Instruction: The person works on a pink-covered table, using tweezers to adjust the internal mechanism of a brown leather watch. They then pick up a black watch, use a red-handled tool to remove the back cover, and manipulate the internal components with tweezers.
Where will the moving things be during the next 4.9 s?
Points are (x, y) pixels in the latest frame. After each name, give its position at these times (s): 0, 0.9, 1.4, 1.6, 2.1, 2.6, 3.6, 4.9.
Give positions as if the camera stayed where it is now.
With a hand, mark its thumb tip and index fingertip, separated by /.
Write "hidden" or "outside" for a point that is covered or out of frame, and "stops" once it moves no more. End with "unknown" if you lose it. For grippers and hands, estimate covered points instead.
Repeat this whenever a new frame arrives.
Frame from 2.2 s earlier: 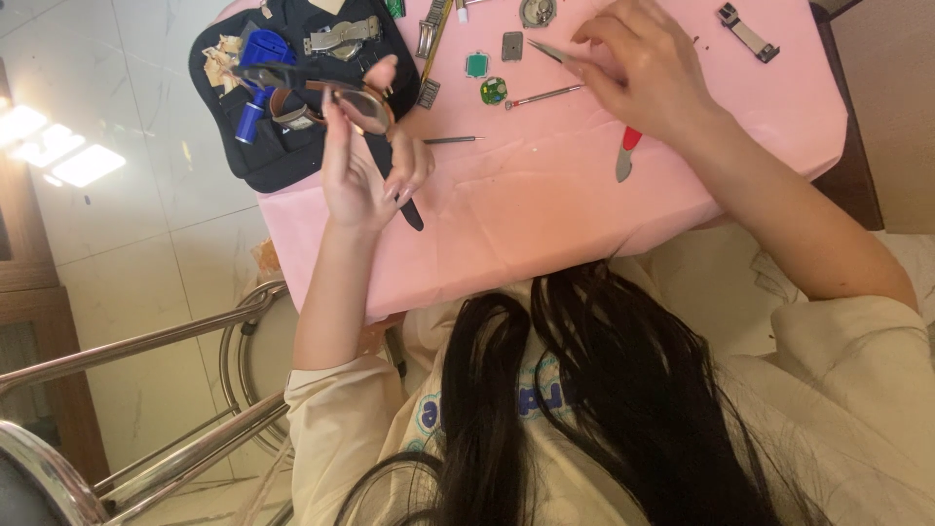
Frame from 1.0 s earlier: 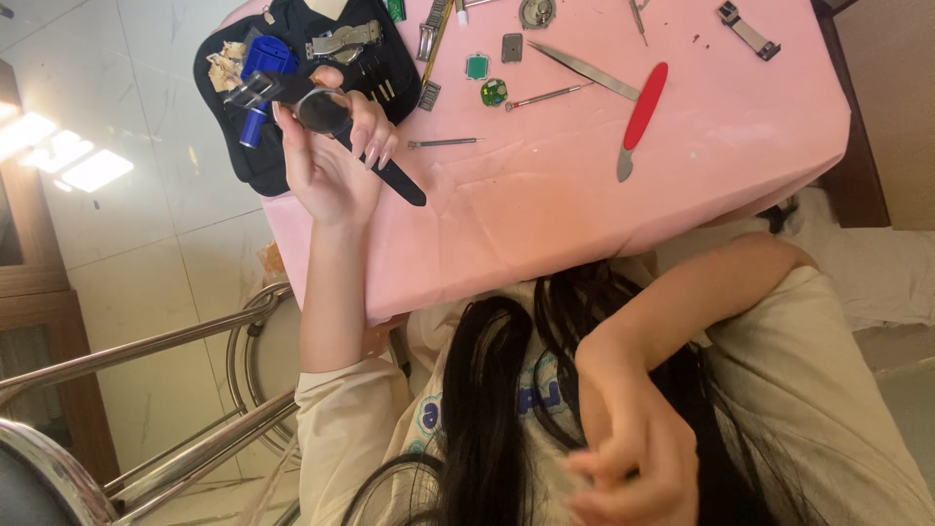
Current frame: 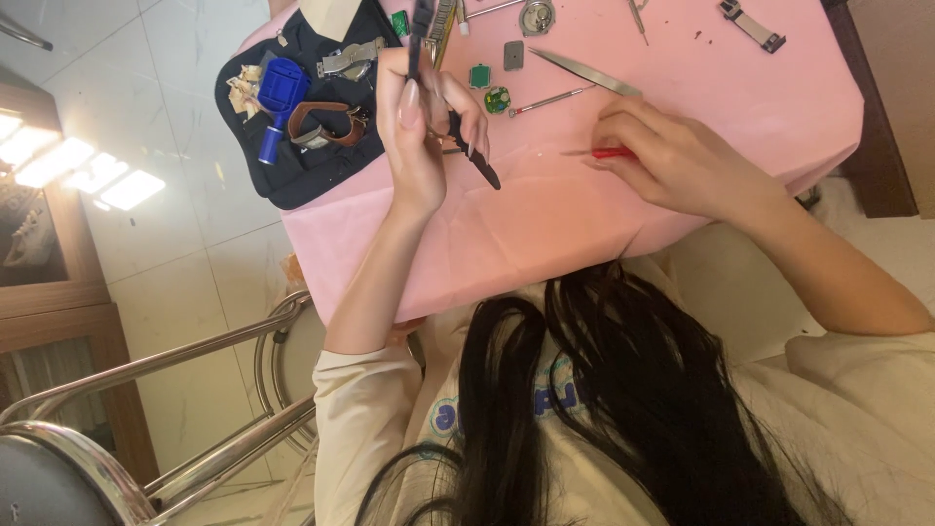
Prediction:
watch with black strap: (435, 114) (427, 94) (415, 125) (415, 126) (423, 125) (422, 122) (415, 121) (432, 127)
red-handled case knife: (614, 152) (476, 98) (491, 133) (490, 133) (489, 125) (490, 129) (476, 144) (485, 155)
left hand: (412, 89)/(435, 89) (387, 94)/(399, 70) (395, 122)/(402, 95) (398, 127)/(402, 99) (399, 107)/(404, 97) (404, 106)/(405, 91) (377, 111)/(399, 92) (402, 112)/(410, 87)
right hand: (596, 156)/(598, 144) (453, 90)/(411, 56) (466, 132)/(428, 108) (465, 137)/(424, 111) (470, 137)/(427, 109) (468, 136)/(427, 110) (460, 136)/(421, 104) (479, 144)/(438, 115)

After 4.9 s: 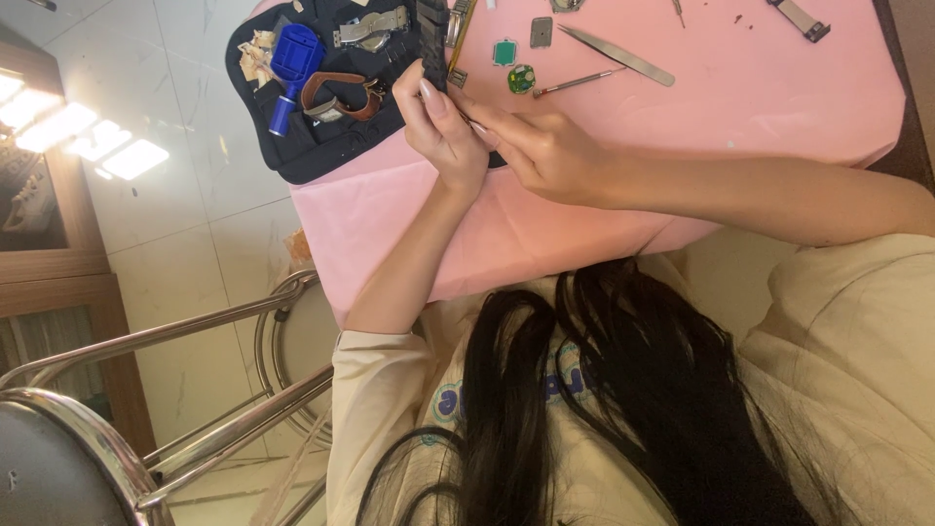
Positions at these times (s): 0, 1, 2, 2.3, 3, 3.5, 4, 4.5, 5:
red-handled case knife: (511, 143) (507, 144) (507, 136) (506, 135) (514, 132) (516, 128) (516, 121) stops
left hand: (424, 94)/(432, 68) (403, 99)/(430, 81) (417, 105)/(435, 75) (415, 103)/(431, 75) (443, 78)/(438, 63) (434, 82)/(448, 65) (452, 69)/(445, 55) (434, 69)/(456, 49) (447, 65)/(458, 84)
right hand: (501, 131)/(460, 99) (484, 136)/(455, 92) (488, 129)/(512, 148) (487, 126)/(503, 152) (494, 119)/(510, 141) (489, 109)/(515, 152) (494, 102)/(514, 147) (489, 79)/(505, 154) (491, 89)/(508, 135)

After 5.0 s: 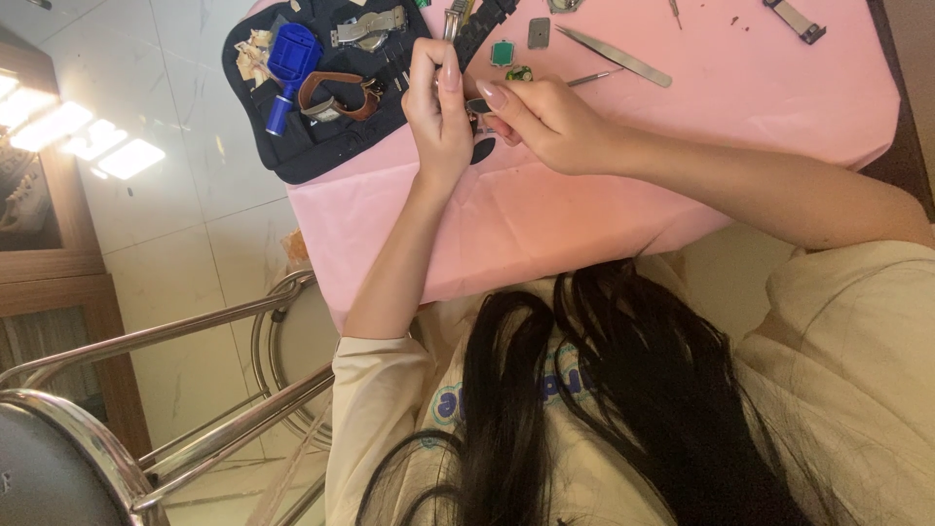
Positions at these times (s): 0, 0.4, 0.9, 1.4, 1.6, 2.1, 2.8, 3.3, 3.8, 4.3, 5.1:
left hand: (446, 65)/(457, 84) (447, 62)/(452, 96) (448, 57)/(453, 91) (458, 63)/(466, 83) (458, 63)/(466, 72) (448, 56)/(455, 73) (435, 51)/(451, 26) (433, 44)/(461, 79) (435, 69)/(441, 37) (431, 57)/(460, 79) (446, 60)/(457, 74)
right hand: (490, 88)/(507, 135) (492, 95)/(483, 102) (494, 97)/(485, 108) (496, 99)/(504, 119) (496, 98)/(499, 120) (494, 90)/(483, 103) (490, 100)/(484, 113) (490, 101)/(488, 116) (494, 106)/(481, 104) (487, 104)/(474, 100) (493, 93)/(485, 104)

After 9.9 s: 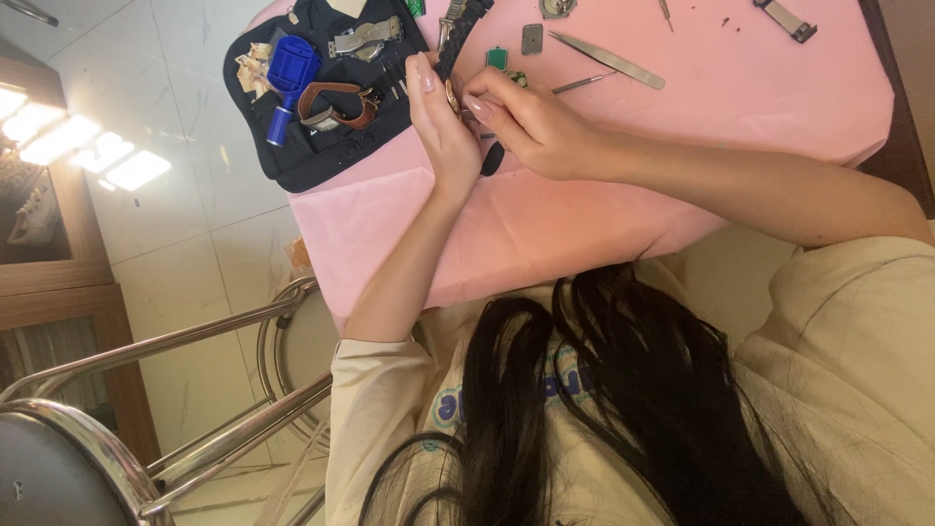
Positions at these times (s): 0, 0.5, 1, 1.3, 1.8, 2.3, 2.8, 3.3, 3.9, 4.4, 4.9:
left hand: (423, 72)/(451, 78) (439, 78)/(454, 84) (443, 69)/(450, 78) (440, 69)/(451, 74) (444, 67)/(453, 77) (431, 73)/(449, 84) (435, 75)/(454, 84) (424, 71)/(457, 79) (427, 80)/(450, 86) (431, 84)/(445, 93) (407, 71)/(436, 79)
right hand: (480, 105)/(478, 115) (485, 104)/(476, 113) (487, 101)/(478, 111) (486, 104)/(478, 114) (485, 100)/(477, 110) (482, 107)/(473, 117) (485, 102)/(478, 115) (481, 106)/(474, 117) (481, 111)/(474, 119) (484, 108)/(474, 116) (487, 100)/(466, 100)

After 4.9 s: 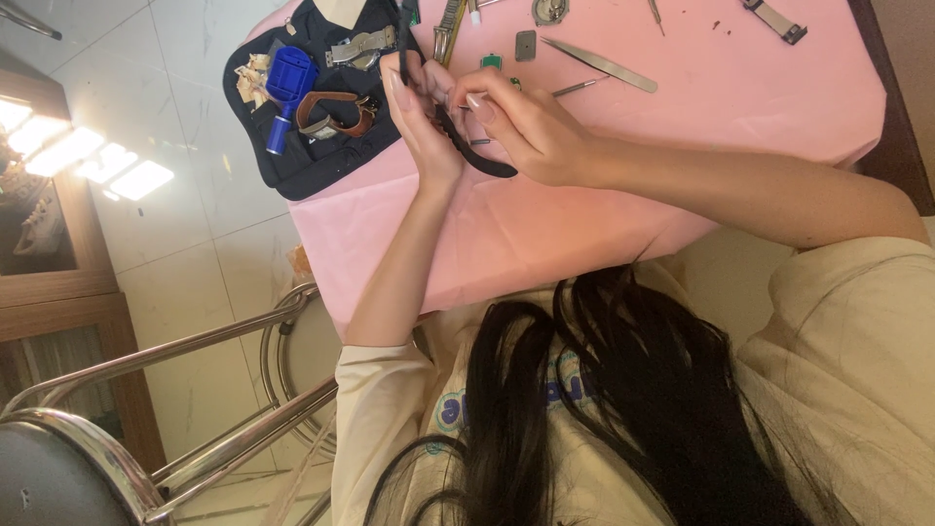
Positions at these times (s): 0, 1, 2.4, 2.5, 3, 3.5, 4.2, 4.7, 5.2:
watch with black strap: (434, 111) (440, 101) (444, 95) (456, 95) (437, 92) (436, 89) (460, 107) stops
red-handled case knife: (508, 117) (504, 116) (507, 109) (511, 105) (495, 86) (512, 97) (523, 102) stops
left hand: (401, 78)/(430, 85) (413, 74)/(455, 39) (423, 64)/(463, 52) (430, 64)/(464, 38) (412, 53)/(458, 38) (407, 53)/(456, 68) (454, 75)/(468, 91) (448, 61)/(475, 69) (459, 76)/(470, 82)
right hand: (481, 105)/(461, 106) (469, 127)/(458, 61) (486, 103)/(452, 45) (486, 95)/(456, 29) (489, 82)/(453, 67) (478, 101)/(494, 98) (492, 110)/(504, 111) (491, 105)/(499, 109) (496, 100)/(511, 119)

